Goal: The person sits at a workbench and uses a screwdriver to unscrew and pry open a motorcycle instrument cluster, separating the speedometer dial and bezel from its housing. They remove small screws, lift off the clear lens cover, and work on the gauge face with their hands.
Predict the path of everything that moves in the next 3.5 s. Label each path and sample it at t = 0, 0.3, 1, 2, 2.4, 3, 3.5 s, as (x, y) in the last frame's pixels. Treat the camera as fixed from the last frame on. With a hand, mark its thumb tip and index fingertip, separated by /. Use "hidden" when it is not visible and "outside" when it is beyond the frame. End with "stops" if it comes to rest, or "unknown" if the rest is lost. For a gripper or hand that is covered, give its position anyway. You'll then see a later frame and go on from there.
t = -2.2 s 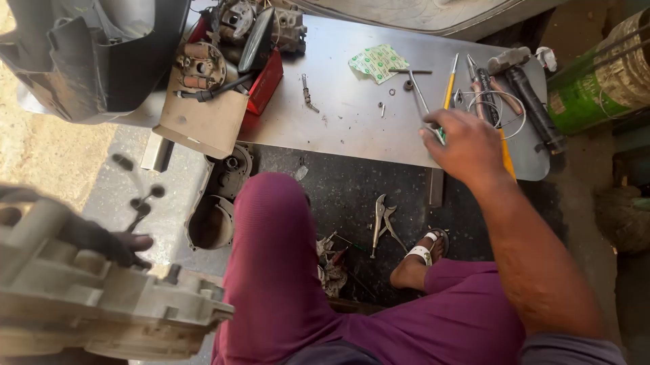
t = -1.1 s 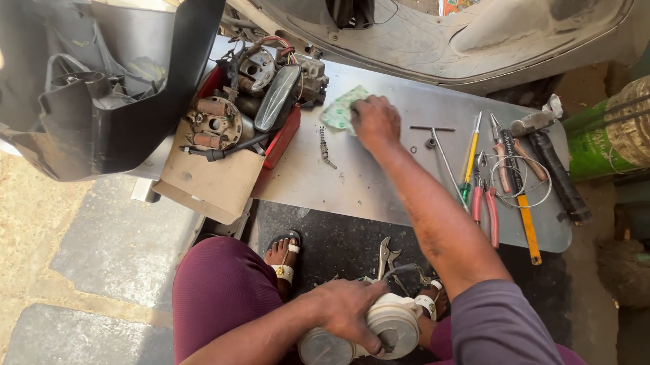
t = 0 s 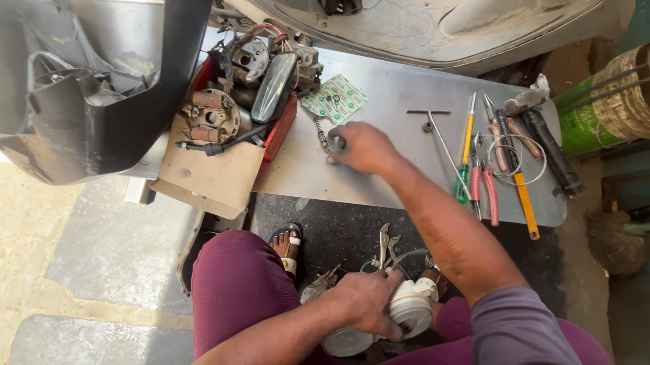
twin-dial instrument cluster: (378, 319) (382, 321) (386, 321) (389, 318) (392, 317) (390, 302) (353, 264)
green and white plastic packet: (334, 99) (334, 99) (334, 99) (334, 99) (311, 105) (316, 86) (316, 86)
small metal rod with spring: (322, 136) (322, 136) (322, 136) (309, 118) (305, 112) (316, 95) (316, 95)
left hand: (398, 340)/(390, 285) (396, 343)/(391, 287) (399, 343)/(394, 286) (400, 345)/(399, 281) (402, 344)/(399, 287) (400, 330)/(393, 272) (362, 274)/(361, 217)
right hand: (329, 152)/(331, 131) (330, 120)/(332, 105) (345, 99)/(348, 81) (296, 139)/(303, 129) (314, 108)/(322, 96) (375, 111)/(381, 100) (459, 173)/(469, 154)

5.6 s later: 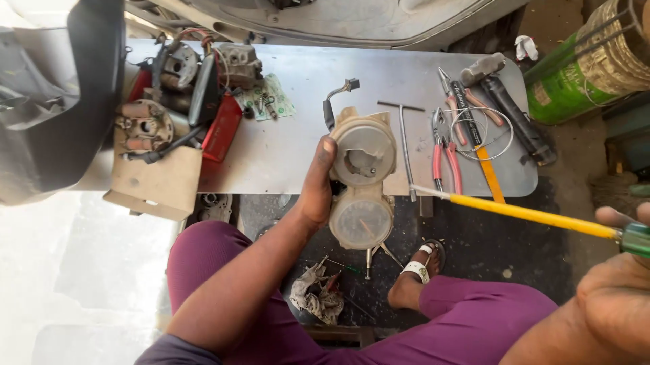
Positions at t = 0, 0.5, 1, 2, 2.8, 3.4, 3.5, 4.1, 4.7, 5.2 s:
twin-dial instrument cluster: (362, 182) (355, 182) (354, 183) (354, 181) (355, 183) (349, 174) (347, 162) (341, 139) (352, 145) (354, 138)
yellow screwdriver with green handle: hidden (519, 195) (519, 199) (472, 182) (487, 173) (490, 176) (494, 175) (456, 199) (438, 210) (428, 181)
left hand: (325, 143)/(354, 136) (315, 136)/(344, 133) (318, 138)/(341, 133) (344, 144)/(341, 142) (353, 140)/(351, 153) (351, 131)/(349, 140) (352, 118)/(349, 123) (371, 116)/(343, 82) (376, 143)/(363, 100) (365, 120)/(353, 114)

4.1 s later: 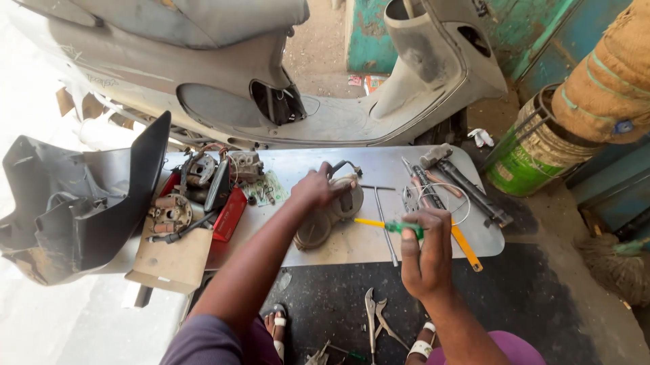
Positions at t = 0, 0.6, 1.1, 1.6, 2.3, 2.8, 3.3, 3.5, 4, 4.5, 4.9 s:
twin-dial instrument cluster: (330, 213) (338, 217) (338, 210) (336, 206) (337, 201) (336, 202) stops
yellow screwdriver with green handle: (386, 225) (376, 232) (368, 212) (384, 203) (391, 203) (393, 194) (391, 201) (396, 206) (404, 199) (444, 200) (455, 204)
left hand: (349, 192)/(328, 170) (355, 211)/(343, 181) (343, 193)/(335, 191) (339, 206)/(346, 191) (349, 219)/(345, 186) (348, 217)/(344, 186) (348, 218)/(345, 187) (348, 218)/(345, 188) (351, 212)/(355, 205) (354, 217)/(353, 216) (364, 241)/(362, 237)
right hand: (408, 230)/(409, 221) (387, 246)/(399, 227) (395, 223)/(401, 188) (373, 210)/(379, 188) (372, 207)/(377, 198) (377, 204)/(381, 189) (377, 207)/(383, 192) (375, 209)/(381, 201) (393, 206)/(396, 192) (427, 206)/(435, 193) (438, 209)/(445, 197)

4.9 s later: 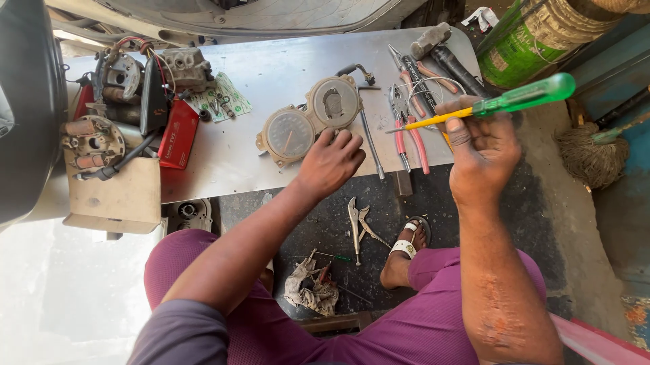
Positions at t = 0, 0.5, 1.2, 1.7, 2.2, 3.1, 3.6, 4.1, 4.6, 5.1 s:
yellow screwdriver with green handle: (474, 111) (437, 109) (453, 55) (384, 81) (367, 79) (272, 71) (282, 79) (281, 77) (290, 77) (333, 86)
left hand: (352, 161)/(350, 157) (305, 136)/(288, 94) (314, 150)/(300, 99) (298, 149)/(296, 99) (296, 152)/(299, 102) (294, 154)/(296, 104) (297, 156)/(298, 104) stops
right hand: (451, 119)/(462, 102) (444, 100)/(479, 72) (487, 57)/(577, 44) (395, 75)/(454, 50) (379, 71)/(428, 48) (294, 84)/(295, 41) (309, 73)/(315, 47) (305, 87)/(310, 41) (329, 71)/(319, 34) (307, 94)/(312, 61)

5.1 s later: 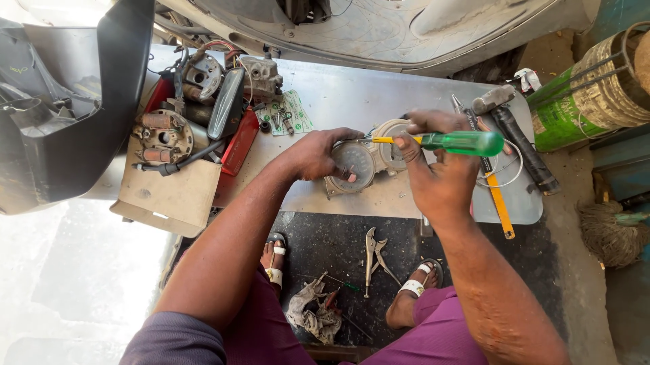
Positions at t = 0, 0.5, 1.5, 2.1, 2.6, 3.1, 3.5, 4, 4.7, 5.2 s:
yellow screwdriver with green handle: (427, 141) (426, 131) (436, 138) (437, 140) (421, 160) (568, 161) (583, 181) (469, 185) (460, 180) (457, 180)
left hand: (351, 186)/(360, 135) (352, 185)/(362, 136) (366, 166)/(362, 136) (353, 141)/(364, 140) (353, 142)/(363, 143) (379, 176)/(384, 166) (391, 189)/(402, 177) (331, 160)/(319, 121) (341, 197)/(346, 130) (339, 196)/(348, 132)
right hand: (396, 141)/(414, 113) (409, 141)/(414, 126) (398, 147)/(415, 125) (405, 150)/(414, 123) (393, 161)/(399, 146) (521, 143)/(533, 133) (533, 162)/(554, 157) (461, 187)/(541, 160) (460, 183)/(537, 177) (454, 184)/(529, 173)

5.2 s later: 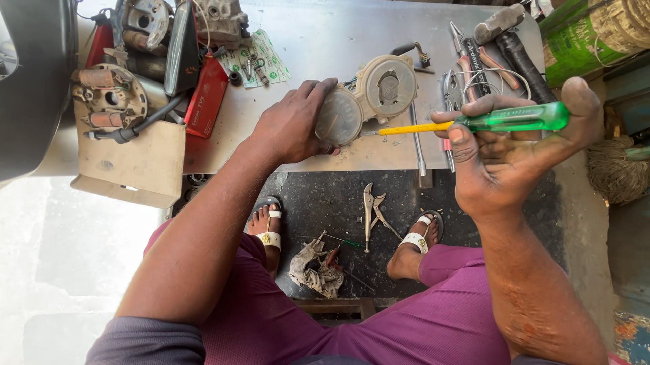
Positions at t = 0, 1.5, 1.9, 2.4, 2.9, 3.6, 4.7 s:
yellow screwdriver with green handle: (462, 124) (426, 146) (432, 153) (417, 149) (420, 147) (423, 146) (419, 152)
left hand: (330, 156)/(333, 79) (356, 136)/(361, 80) (382, 147)/(397, 133) (362, 154)/(369, 122) (352, 144)/(366, 124) stops
right hand: (459, 129)/(556, 104) (455, 172)/(481, 143) (472, 180)/(486, 140) (401, 159)/(408, 118) (391, 153)/(402, 135) (400, 155)/(403, 129) (395, 157)/(397, 139)

